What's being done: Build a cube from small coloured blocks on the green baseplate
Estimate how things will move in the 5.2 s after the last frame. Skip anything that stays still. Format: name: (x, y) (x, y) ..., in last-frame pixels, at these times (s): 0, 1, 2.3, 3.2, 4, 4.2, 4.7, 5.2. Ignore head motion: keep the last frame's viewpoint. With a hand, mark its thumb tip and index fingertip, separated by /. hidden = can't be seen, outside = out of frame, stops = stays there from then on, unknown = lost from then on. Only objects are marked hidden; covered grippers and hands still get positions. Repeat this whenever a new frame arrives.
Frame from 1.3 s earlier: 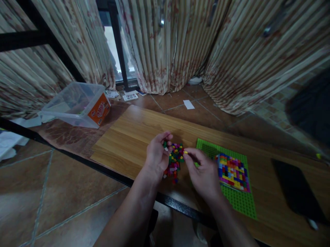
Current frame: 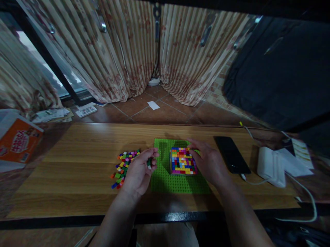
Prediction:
small white block: (150, 167) (149, 167) (152, 163) hidden (169, 157) (186, 149) (191, 149) (190, 149)
left hand: (154, 151)/(157, 151) (155, 151)/(156, 150) (144, 142)/(156, 145) (166, 153)/(166, 160) (169, 155)/(168, 158) (164, 153)/(163, 155) (162, 150)/(159, 154) (163, 151)/(160, 154)
right hand: (192, 149)/(186, 139) (190, 145)/(186, 147) (182, 153)/(178, 153) (166, 159)/(163, 159) (171, 157)/(168, 155) (188, 150)/(185, 148) (192, 149)/(189, 149) (191, 149)/(190, 149)

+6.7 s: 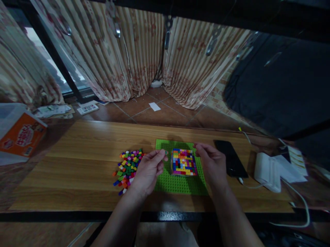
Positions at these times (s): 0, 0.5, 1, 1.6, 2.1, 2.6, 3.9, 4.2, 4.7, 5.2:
small green block: hidden (172, 156) (197, 149) (193, 151) (193, 151) hidden hidden hidden hidden hidden
small dark green block: hidden hidden hidden hidden hidden (158, 161) (190, 151) (192, 152) (188, 152) hidden
left hand: (168, 151)/(166, 156) (174, 155)/(173, 162) (166, 151)/(167, 154) (167, 152)/(166, 155) (168, 153)/(168, 155) (163, 147)/(166, 152) (144, 142)/(153, 145) (148, 143)/(155, 147) (150, 144)/(156, 147) (151, 146)/(156, 148)
right hand: (197, 146)/(194, 146) (174, 158)/(169, 157) (198, 150)/(196, 150) (194, 151)/(192, 151) (193, 152)/(191, 151) (199, 149)/(195, 147) (191, 152)/(190, 150) (192, 154)/(190, 154) (188, 153)/(187, 152) (192, 151)/(192, 150)

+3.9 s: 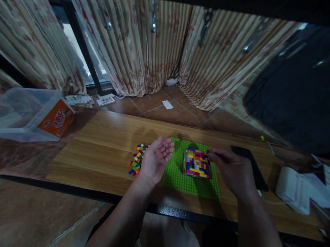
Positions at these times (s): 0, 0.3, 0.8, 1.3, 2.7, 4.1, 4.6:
left hand: (162, 137)/(171, 141) (166, 138)/(173, 143) (168, 139)/(173, 143) (169, 141)/(174, 144) (169, 142)/(173, 144) (113, 130)/(118, 131) (111, 130)/(116, 131)
right hand: (209, 154)/(207, 151) (209, 156)/(206, 155) (205, 154)/(203, 153) (209, 152)/(209, 152) (204, 151)/(201, 152) (135, 179)/(139, 166) (133, 176)/(130, 170)

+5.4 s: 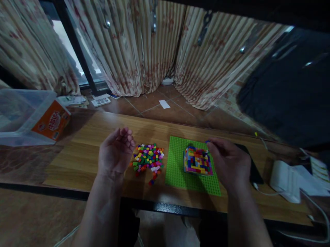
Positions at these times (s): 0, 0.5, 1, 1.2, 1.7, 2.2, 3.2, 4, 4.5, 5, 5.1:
small blue block: (207, 143) (210, 152) (206, 152) (204, 152) (205, 153) hidden hidden hidden hidden hidden hidden
small red block: hidden hidden hidden hidden hidden hidden hidden hidden (156, 166) (217, 148) (221, 151)
left hand: (119, 131)/(125, 130) (133, 132)/(138, 131) (133, 133)/(138, 132) (134, 133)/(139, 132) (135, 134)/(139, 132) (135, 134)/(138, 132) (131, 132)/(135, 133) (125, 132)/(128, 132) (125, 132)/(129, 132) (129, 133)/(133, 131) (129, 133)/(134, 131)
right hand: (210, 144)/(208, 140) (212, 154)/(209, 153) (211, 154)/(206, 154) (209, 154)/(206, 154) (215, 147)/(213, 148) (204, 146)/(200, 149) (221, 147)/(216, 148) (151, 183)/(149, 185) (157, 171)/(155, 170) (218, 149)/(218, 148) (221, 151)/(220, 151)

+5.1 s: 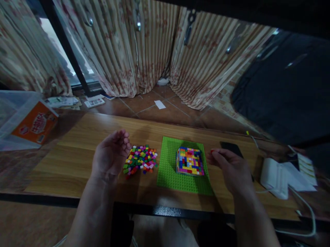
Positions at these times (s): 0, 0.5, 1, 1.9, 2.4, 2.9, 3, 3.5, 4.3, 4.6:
small red block: (211, 151) (202, 152) (201, 150) hidden hidden hidden hidden hidden hidden hidden
left hand: (119, 134)/(123, 133) (121, 134)/(125, 133) (122, 135)/(125, 133) (125, 136)/(127, 133) (133, 138)/(134, 134) (177, 151)/(175, 150) (177, 151)/(176, 150) (180, 156)/(179, 152) (181, 158)/(178, 154) (187, 160)/(182, 155)
right hand: (212, 151)/(211, 151) (202, 153)/(201, 152) (201, 150)/(201, 149) (200, 152)/(199, 150) (199, 152)/(197, 150) (198, 153)/(196, 151) (199, 153)/(197, 151) (201, 152)/(196, 152) (201, 151)/(196, 151) (213, 145)/(207, 147)

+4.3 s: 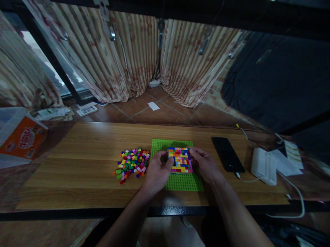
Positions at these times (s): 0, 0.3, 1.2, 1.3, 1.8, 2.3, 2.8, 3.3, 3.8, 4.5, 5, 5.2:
small red block: hidden hidden hidden hidden (133, 171) (148, 156) (165, 155) (194, 154) (187, 153) stops
small orange-red block: hidden hidden hidden hidden (132, 172) (146, 158) (158, 158) (166, 155) (168, 156) (167, 157) (172, 159) (172, 158)
left hand: (173, 158)/(170, 154) (178, 159)/(174, 155) (109, 142)/(110, 141) (109, 142)/(111, 142) (109, 143)/(111, 143) (148, 159)/(149, 159) (159, 157)/(159, 156) (167, 155)/(167, 156) (170, 156)/(169, 158) (169, 157)/(168, 158) (172, 159)/(173, 160) (173, 159)/(174, 160)
right hand: (190, 149)/(187, 150) (201, 142)/(197, 145) (131, 181)/(128, 174) (127, 182)/(123, 176) (134, 170)/(132, 169) (148, 159)/(150, 154) (167, 156)/(165, 155) (196, 153)/(194, 153) (188, 151)/(188, 155) stops

